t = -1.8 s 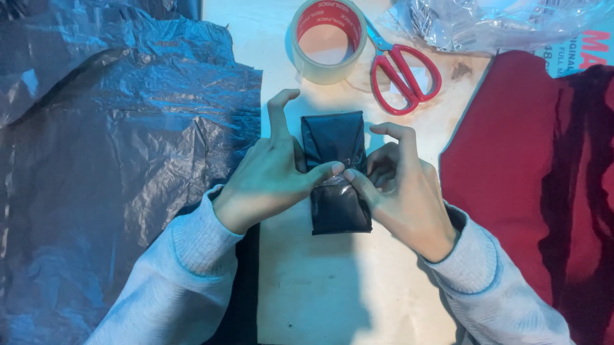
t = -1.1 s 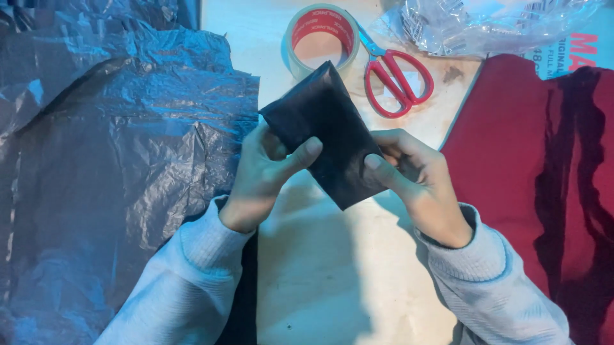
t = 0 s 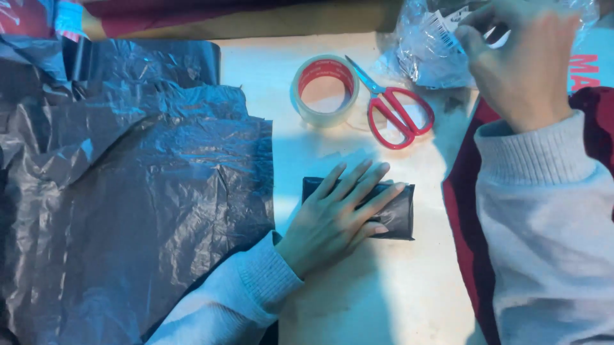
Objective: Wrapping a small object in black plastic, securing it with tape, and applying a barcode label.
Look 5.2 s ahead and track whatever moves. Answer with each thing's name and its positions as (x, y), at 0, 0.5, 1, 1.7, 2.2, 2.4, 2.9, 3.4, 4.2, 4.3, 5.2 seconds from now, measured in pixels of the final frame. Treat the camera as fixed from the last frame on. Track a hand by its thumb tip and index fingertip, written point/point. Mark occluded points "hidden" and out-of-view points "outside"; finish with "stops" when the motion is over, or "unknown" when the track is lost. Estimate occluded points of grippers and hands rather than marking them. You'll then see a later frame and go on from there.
small black plastic-wrapped package: (359, 208) (355, 211) (347, 211) stops
white barcode label: hidden hidden (396, 78) (334, 163) stops
left hand: (387, 230)/(400, 185) (378, 207)/(377, 188) (337, 161)/(343, 157) (339, 169)/(332, 145) (345, 173)/(348, 149) (344, 174)/(347, 150) (339, 173)/(347, 152) stops
right hand: (464, 30)/(470, 35) (448, 37)/(447, 26) (395, 83)/(412, 71) (352, 172)/(346, 165) (358, 173)/(356, 170) stops

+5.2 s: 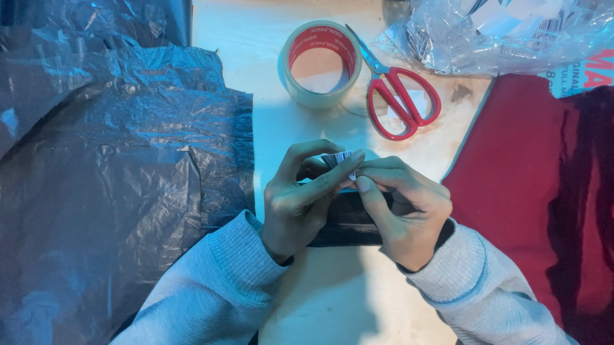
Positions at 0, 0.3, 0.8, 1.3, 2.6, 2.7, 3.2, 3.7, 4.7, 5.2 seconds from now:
white barcode label: (340, 163) (340, 163) (340, 164) (341, 164) (351, 163) (352, 163) (345, 166) (348, 161) (325, 141) (312, 136)
white label backing paper: hidden hidden hidden hidden hidden hidden hidden hidden (374, 140) (434, 116)
left hand: (339, 174)/(354, 156) (338, 173)/(353, 155) (338, 174)/(354, 156) (338, 175)/(353, 157) (344, 177)/(346, 165) (344, 176)/(345, 164) (337, 171)/(338, 166) (341, 175)/(342, 168) (304, 152)/(302, 144) (301, 152)/(295, 150)
right hand: (362, 179)/(358, 176) (362, 180)/(358, 175) (362, 180)/(357, 175) (365, 179)/(362, 173) (358, 174)/(362, 169) (359, 172)/(362, 169) (358, 173)/(357, 169) (357, 169)/(361, 163) (396, 141)/(396, 143) (412, 159)/(432, 131)

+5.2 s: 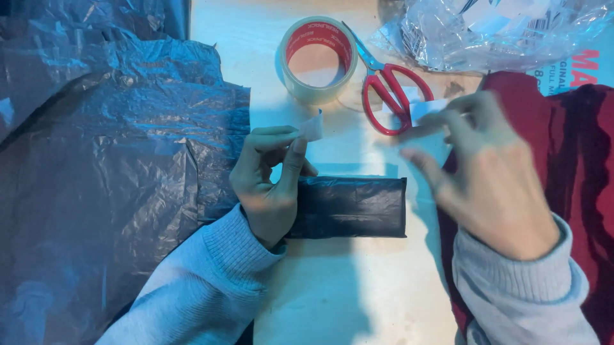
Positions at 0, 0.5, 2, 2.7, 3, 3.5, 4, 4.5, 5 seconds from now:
small black plastic-wrapped package: (345, 208) (337, 175) stops
white barcode label: (311, 128) (352, 153) (343, 167) (340, 167) stops
left hand: (300, 144)/(293, 142) (345, 184)/(349, 174) (330, 172)/(333, 152) (326, 175)/(332, 149) (324, 174)/(334, 148) (325, 174)/(334, 141) (331, 169)/(329, 142) (325, 173)/(328, 146) (328, 158)/(313, 128)
right hand: (407, 153)/(427, 126) (357, 180)/(360, 158) (363, 164)/(367, 145) (352, 170)/(360, 143) (354, 169)/(361, 143) (348, 177)/(364, 144) (350, 175)/(363, 141) (351, 170)/(349, 160) (353, 166)/(349, 129)

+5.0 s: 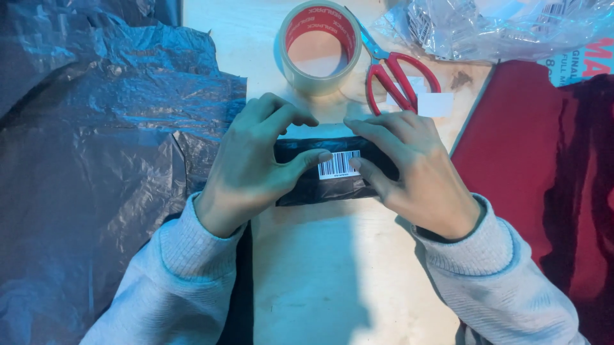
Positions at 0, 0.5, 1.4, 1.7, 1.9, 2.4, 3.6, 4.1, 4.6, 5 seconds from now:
small black plastic-wrapped package: (336, 171) (343, 180) (339, 143) (339, 154) (337, 158) (338, 164) (338, 153) (337, 146) (340, 134) (344, 136)
white barcode label: (339, 165) (355, 190) (347, 155) (346, 167) (345, 171) (345, 177) (346, 164) (347, 156) (348, 147) (349, 148)
left hand: (328, 154)/(313, 122) (209, 100)/(241, 104) (343, 164)/(327, 113) (343, 167)/(338, 118) (340, 158)/(331, 112) (338, 155)/(335, 117) (346, 177)/(331, 102) (345, 173)/(325, 99) (328, 151)/(321, 130) (325, 145)/(324, 128)
right hand: (355, 161)/(351, 123) (373, 193)/(370, 154) (355, 178)/(349, 125) (358, 160)/(349, 128) (355, 161)/(342, 126) (356, 153)/(345, 127) (353, 177)/(348, 118) (355, 177)/(350, 107) (362, 166)/(355, 106) (364, 136)/(360, 124)

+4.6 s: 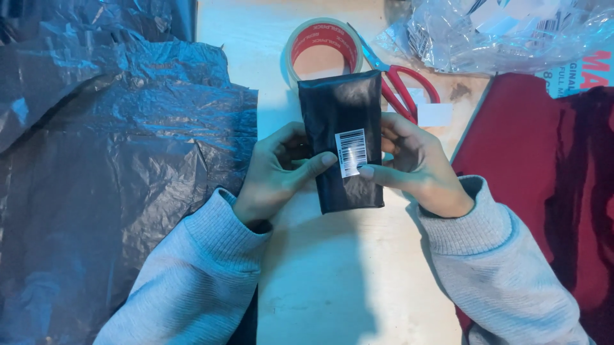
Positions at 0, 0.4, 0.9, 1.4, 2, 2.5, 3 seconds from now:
small black plastic-wrapped package: (344, 142) (348, 143) (339, 155) (333, 162) (328, 120) outside outside
white barcode label: (351, 153) (353, 155) (348, 165) (345, 171) (337, 125) outside hidden
left hand: (332, 157)/(327, 137) (330, 152)/(329, 136) (340, 154)/(325, 134) (335, 144)/(322, 141) (289, 140)/(301, 109) outside outside
right hand: (365, 172)/(358, 115) (367, 144)/(363, 132) (348, 165)/(349, 137) (342, 193)/(342, 144) (378, 168)/(383, 94) (287, 4)/outside outside

